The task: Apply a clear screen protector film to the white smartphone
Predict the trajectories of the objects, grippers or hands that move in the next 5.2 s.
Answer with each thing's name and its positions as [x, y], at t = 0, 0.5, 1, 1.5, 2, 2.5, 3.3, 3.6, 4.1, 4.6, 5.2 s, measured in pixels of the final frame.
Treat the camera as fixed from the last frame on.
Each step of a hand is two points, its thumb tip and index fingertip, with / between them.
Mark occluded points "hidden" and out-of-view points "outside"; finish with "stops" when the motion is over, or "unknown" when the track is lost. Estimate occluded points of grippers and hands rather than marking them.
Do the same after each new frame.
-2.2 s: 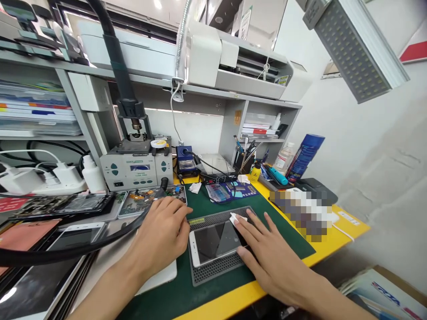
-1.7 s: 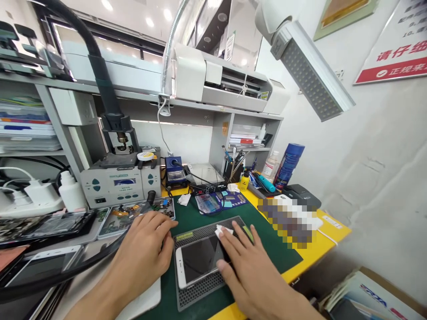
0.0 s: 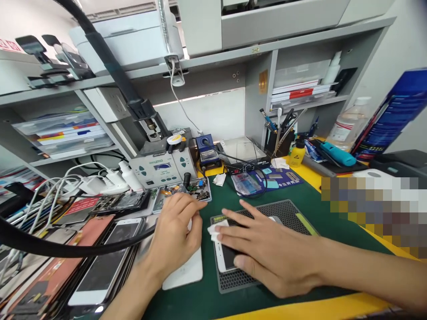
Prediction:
small white cleaning wipe: [216, 232] [211, 249] [214, 259] [233, 255] [273, 247] [277, 227] [278, 228] [281, 235] [267, 224] [260, 226] [263, 220]
left hand: [196, 211]/[209, 208] [189, 209]/[202, 206] [190, 211]/[202, 209] [197, 218]/[210, 217] [205, 224]/[216, 223] [206, 224]/[216, 229] [206, 226]/[217, 226] [206, 227]/[218, 228] [205, 226]/[216, 228] stops
right hand: [238, 269]/[212, 246] [232, 297]/[209, 258] [224, 309]/[211, 268] [240, 299]/[227, 262] [281, 290]/[265, 252] [287, 265]/[271, 231] [288, 268]/[271, 233] [292, 274]/[273, 239] [273, 259]/[261, 228] [266, 258]/[255, 227] [267, 255]/[258, 224]

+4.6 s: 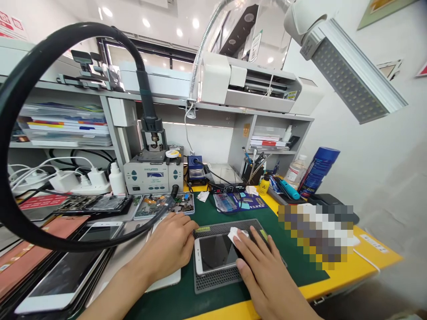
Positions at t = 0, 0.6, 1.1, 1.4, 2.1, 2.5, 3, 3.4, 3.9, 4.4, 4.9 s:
small white cleaning wipe: [234, 235] [237, 230] [233, 231] [229, 233] [193, 245] [193, 243] [195, 259] [219, 246] [241, 239] [225, 247] [198, 252]
left hand: [189, 231]/[198, 234] [188, 230]/[196, 233] [188, 231]/[196, 233] [187, 231]/[196, 233] [183, 229]/[192, 227] [183, 229]/[193, 226] [185, 227]/[194, 226] [185, 228]/[193, 227] stops
right hand: [237, 261]/[230, 236] [237, 258]/[232, 234] [235, 258]/[229, 233] [229, 260]/[224, 235] [187, 282]/[186, 249] [187, 274]/[187, 245] [187, 300]/[188, 263] [217, 280]/[212, 251] [244, 267]/[237, 242] [227, 282]/[219, 252] [191, 296]/[190, 263]

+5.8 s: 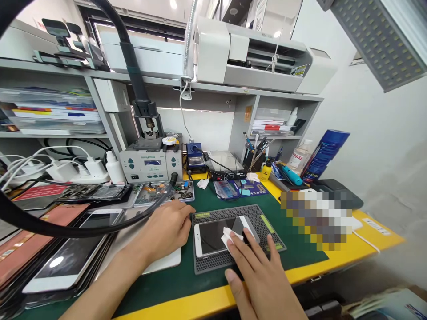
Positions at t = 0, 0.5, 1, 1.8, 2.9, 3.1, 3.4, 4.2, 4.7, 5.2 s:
small white cleaning wipe: [228, 236] [249, 234] [243, 238] [209, 246] [228, 243] [244, 238] [249, 234] [240, 217] [247, 235] [243, 224]
right hand: [229, 271]/[221, 242] [254, 265]/[245, 239] [246, 274]/[237, 245] [207, 286]/[202, 255] [230, 277]/[222, 249] [248, 272]/[239, 245] [253, 264]/[244, 239] [242, 236]/[236, 218] [251, 264]/[243, 239] [246, 249]/[239, 228]

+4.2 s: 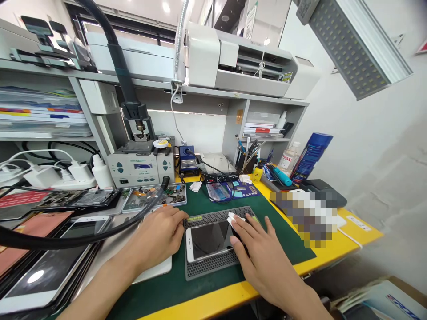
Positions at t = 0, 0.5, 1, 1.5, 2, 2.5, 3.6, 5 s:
small white cleaning wipe: [232, 219] [239, 237] [235, 226] [229, 218] [219, 220] [198, 225] [185, 246] [229, 240]
right hand: [233, 238]/[228, 221] [243, 266]/[235, 241] [238, 251]/[231, 230] [232, 238]/[227, 221] [220, 242]/[217, 223] [194, 250]/[194, 230] [177, 285]/[178, 254] [233, 274]/[223, 247]

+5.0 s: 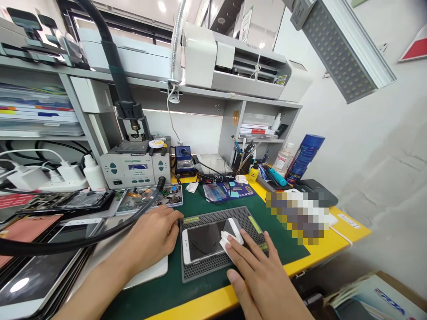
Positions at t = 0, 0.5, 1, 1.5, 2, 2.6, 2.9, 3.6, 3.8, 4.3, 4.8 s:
small white cleaning wipe: [226, 240] [240, 236] [232, 221] [227, 218] [209, 224] [183, 231] [182, 232] [183, 254] [187, 257] [208, 256] [230, 245]
right hand: [230, 274]/[220, 248] [244, 264]/[234, 241] [233, 242]/[227, 223] [227, 236]/[222, 219] [206, 248]/[202, 228] [179, 257]/[178, 235] [173, 260]/[171, 236] [173, 294]/[171, 263] [178, 297]/[174, 265] [205, 291]/[194, 263] [234, 280]/[220, 252]

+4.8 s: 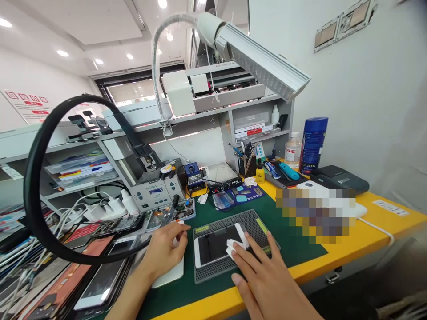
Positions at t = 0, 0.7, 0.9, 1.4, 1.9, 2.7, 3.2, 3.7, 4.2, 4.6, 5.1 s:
small white cleaning wipe: [232, 248] [242, 238] [239, 232] [239, 228] [236, 230] [231, 225] [241, 239] [237, 230] [230, 226] [213, 230] [189, 240]
left hand: [184, 232]/[191, 230] [182, 229]/[187, 228] [182, 228]/[186, 229] [184, 235]/[187, 230] [188, 236]/[193, 237] [187, 239]/[194, 240] [183, 236]/[190, 237] [182, 236]/[191, 236] [181, 236]/[189, 236] [180, 235]/[188, 235] [179, 234]/[187, 232]
right hand: [236, 280]/[225, 255] [245, 262]/[238, 243] [244, 256]/[234, 237] [241, 247]/[231, 232] [240, 250]/[231, 233] [233, 245]/[229, 226] [246, 265]/[235, 243] [238, 251]/[234, 232] [231, 243]/[229, 227] [214, 254]/[213, 232] [194, 261]/[189, 241]

